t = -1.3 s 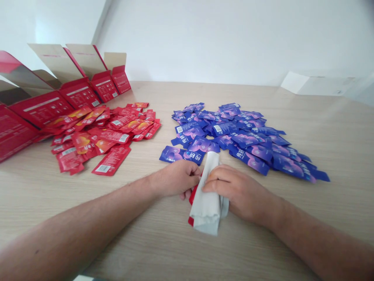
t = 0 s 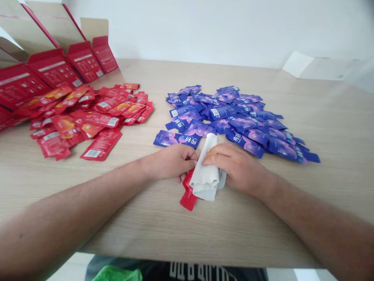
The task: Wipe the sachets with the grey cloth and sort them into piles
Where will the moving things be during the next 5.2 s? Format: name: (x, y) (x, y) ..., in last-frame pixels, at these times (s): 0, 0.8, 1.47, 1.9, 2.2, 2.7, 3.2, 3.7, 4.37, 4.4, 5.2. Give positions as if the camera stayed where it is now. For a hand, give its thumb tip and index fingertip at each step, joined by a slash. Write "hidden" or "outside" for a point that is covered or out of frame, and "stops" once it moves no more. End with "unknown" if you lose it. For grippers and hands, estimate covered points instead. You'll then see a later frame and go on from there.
grey cloth: (206, 169) (192, 196) (204, 191) (203, 195) (209, 166) (250, 124) (226, 145) (219, 159) (217, 161) (217, 161) (195, 192)
red sachet: (189, 186) (193, 168) (194, 167) (192, 168) (190, 188) (216, 179) (211, 178) (208, 177) (204, 178) (203, 178) (203, 155)
left hand: (197, 168)/(197, 171) (200, 163)/(196, 167) (195, 157)/(194, 158) (196, 154)/(191, 156) (201, 165)/(198, 167) (203, 171)/(208, 173) (203, 189)/(197, 169) (193, 163)/(187, 162) (201, 168)/(201, 167) (201, 167)/(200, 168) (202, 162)/(199, 165)
right hand: (211, 172)/(202, 170) (200, 190)/(191, 188) (209, 184)/(204, 183) (206, 188)/(203, 186) (215, 162)/(208, 156) (239, 129)/(239, 121) (218, 146)/(212, 129) (212, 168)/(202, 157) (210, 169)/(203, 161) (210, 169)/(203, 161) (205, 185)/(196, 182)

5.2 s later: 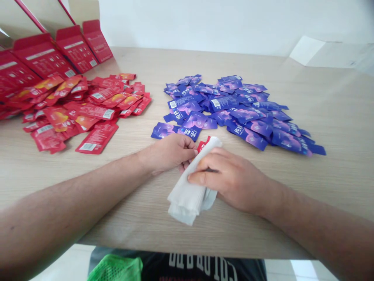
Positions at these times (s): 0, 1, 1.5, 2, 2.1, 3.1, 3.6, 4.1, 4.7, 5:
grey cloth: (193, 186) (201, 179) (207, 160) (194, 196) (197, 179) (211, 153) (209, 160) stops
red sachet: (202, 148) (194, 158) (196, 179) (196, 159) (197, 152) (199, 177) (193, 163) (93, 99) hidden hidden
left hand: (201, 154)/(197, 158) (200, 156)/(198, 160) (200, 161)/(199, 165) (198, 152)/(196, 155) (198, 150)/(196, 154) (206, 165)/(203, 166) (197, 153)/(194, 155) (92, 92)/(89, 95) (91, 72)/(93, 74) (79, 76)/(81, 78)
right hand: (203, 178)/(194, 176) (207, 172)/(200, 170) (212, 161)/(203, 157) (206, 180)/(200, 179) (206, 179)/(201, 177) (214, 154)/(209, 149) (213, 160)/(205, 152) (214, 159)/(207, 151) (215, 157)/(207, 151) (216, 156)/(207, 151)

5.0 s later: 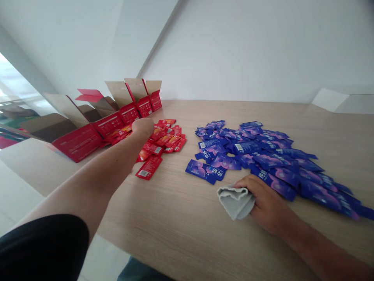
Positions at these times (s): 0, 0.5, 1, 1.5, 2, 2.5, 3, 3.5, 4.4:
grey cloth: (236, 201) (232, 206) (230, 204) (229, 204) (231, 204) (230, 210) (230, 210) (245, 191) (263, 177)
pile of blue sachets: (257, 155) (257, 155) (260, 153) (273, 156) (293, 165) (302, 169) (291, 169) (285, 169) (285, 169)
left hand: (150, 126)/(150, 126) (189, 128)/(187, 122) (222, 126)/(219, 119) (238, 135)/(237, 130) (254, 141)/(252, 134) (218, 130)/(213, 124) (238, 142)/(234, 135) (227, 133)/(224, 126) (230, 209)/(220, 204)
right hand: (243, 197)/(235, 191) (241, 199)/(233, 193) (241, 203)/(231, 193) (242, 203)/(232, 192) (243, 202)/(233, 194) (241, 204)/(233, 197) (242, 204)/(233, 198) (249, 192)/(245, 184) (253, 180)/(254, 160)

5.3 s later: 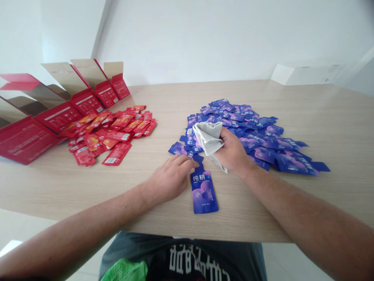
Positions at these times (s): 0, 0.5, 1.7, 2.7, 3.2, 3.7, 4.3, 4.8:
grey cloth: (209, 139) (204, 143) (191, 170) (178, 189) (186, 179) (180, 190) (183, 185) (211, 141)
blue sachet: (203, 190) (208, 189) (179, 182) (180, 172) (181, 171) (178, 175) (179, 173) (186, 167)
left hand: (187, 176)/(199, 170) (214, 209)/(207, 172) (180, 171)/(181, 176) (180, 171)/(179, 177) (179, 171)/(180, 176) (181, 171)/(179, 176) (181, 171)/(180, 177) (180, 164)/(179, 166)
right hand: (202, 143)/(202, 129) (200, 148)/(199, 135) (197, 166)/(190, 163) (187, 182)/(181, 179) (188, 182)/(183, 179) (187, 183)/(182, 181) (188, 182)/(183, 179) (207, 143)/(205, 136)

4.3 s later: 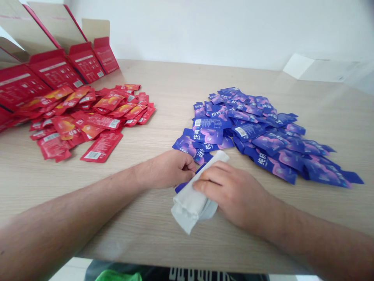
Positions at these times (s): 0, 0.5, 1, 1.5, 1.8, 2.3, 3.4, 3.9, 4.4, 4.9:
grey cloth: (196, 197) (248, 143) (234, 151) (228, 154) (225, 158) (220, 163) (199, 190) (194, 211) (202, 188) (194, 207)
blue sachet: (189, 178) (202, 173) (215, 188) (209, 187) (207, 188) (199, 191) (186, 183) (191, 180) (193, 173) (191, 180)
left hand: (192, 176)/(190, 183) (194, 168)/(190, 170) (204, 198)/(199, 202) (195, 196)/(202, 171) (195, 199)/(198, 174) (195, 177)/(193, 177) (193, 178)/(191, 187) (193, 178)/(192, 186) stops
right hand: (204, 194)/(196, 189) (240, 145)/(240, 134) (232, 152)/(228, 145) (228, 155)/(227, 153) (227, 158)/(222, 153) (226, 161)/(218, 155) (205, 189)/(198, 185) (202, 199)/(195, 195) (206, 188)/(200, 185) (202, 195)/(197, 191)

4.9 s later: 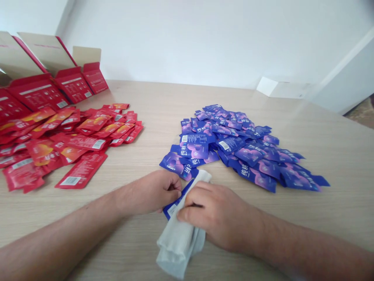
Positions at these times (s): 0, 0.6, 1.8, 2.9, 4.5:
grey cloth: (181, 230) (183, 216) (186, 220) (189, 208) (194, 190)
blue sachet: (179, 200) (178, 196) (178, 198) (179, 196) (156, 110)
left hand: (181, 196)/(179, 203) (182, 196)/(179, 203) (182, 195)/(179, 203) (182, 195)/(178, 204) (150, 114)/(148, 114)
right hand: (190, 215)/(185, 211) (192, 209)/(188, 206) (191, 213)/(188, 210) (193, 207)/(189, 205) (204, 181)/(193, 177)

